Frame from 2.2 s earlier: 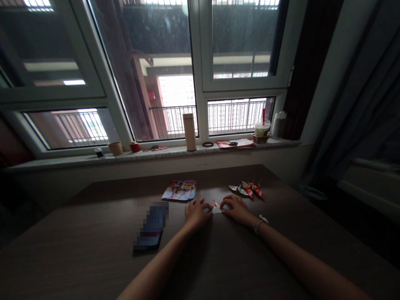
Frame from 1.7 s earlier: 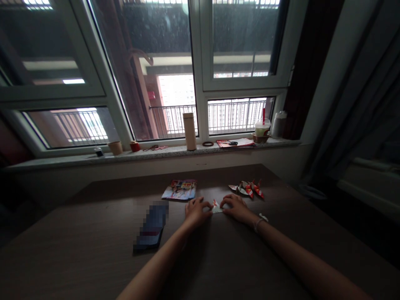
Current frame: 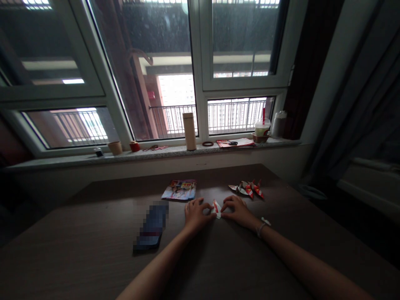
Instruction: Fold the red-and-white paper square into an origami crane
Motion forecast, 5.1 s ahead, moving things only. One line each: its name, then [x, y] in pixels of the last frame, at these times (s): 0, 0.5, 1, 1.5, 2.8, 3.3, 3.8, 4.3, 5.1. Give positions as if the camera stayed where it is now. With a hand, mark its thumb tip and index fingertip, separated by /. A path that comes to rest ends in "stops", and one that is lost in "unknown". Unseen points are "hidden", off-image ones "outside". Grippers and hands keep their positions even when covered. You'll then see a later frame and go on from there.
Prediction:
left hand: [214, 215]/[212, 209] [214, 215]/[212, 208] [216, 216]/[213, 204] [210, 211]/[211, 205] [212, 210]/[212, 207] [212, 211]/[213, 206] [210, 206]/[209, 207] [210, 211]/[212, 206] [209, 212]/[211, 207]

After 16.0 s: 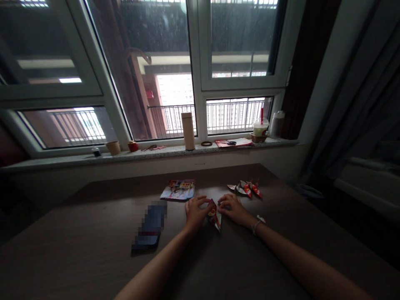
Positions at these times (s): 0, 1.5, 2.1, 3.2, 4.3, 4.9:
red-and-white origami paper: [214, 215] [214, 215] [214, 214] [213, 215] [219, 206] [217, 209]
right hand: [218, 210]/[219, 211] [216, 210]/[217, 212] [216, 209]/[217, 210] [217, 211]/[217, 212] [226, 203]/[224, 204] [224, 205]/[222, 205]

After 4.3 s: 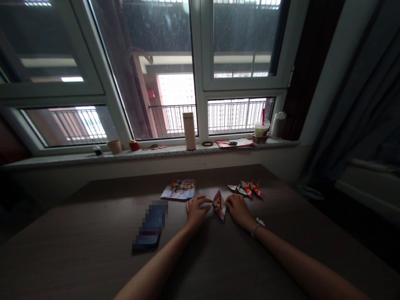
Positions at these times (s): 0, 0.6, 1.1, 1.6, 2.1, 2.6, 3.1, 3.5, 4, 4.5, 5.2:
left hand: [208, 206]/[212, 202] [212, 207]/[211, 202] [214, 210]/[211, 203] [214, 210]/[211, 204] [213, 210]/[211, 205] [209, 210]/[211, 208] [211, 210]/[211, 208] stops
right hand: [226, 203]/[225, 204] [224, 205]/[222, 206] [223, 207]/[221, 207] [222, 207]/[221, 207] [219, 210]/[221, 207] [220, 210]/[219, 209] [218, 211]/[220, 209] [214, 210]/[220, 209] [214, 214]/[220, 210] [220, 223]/[219, 211] [222, 227]/[220, 211]

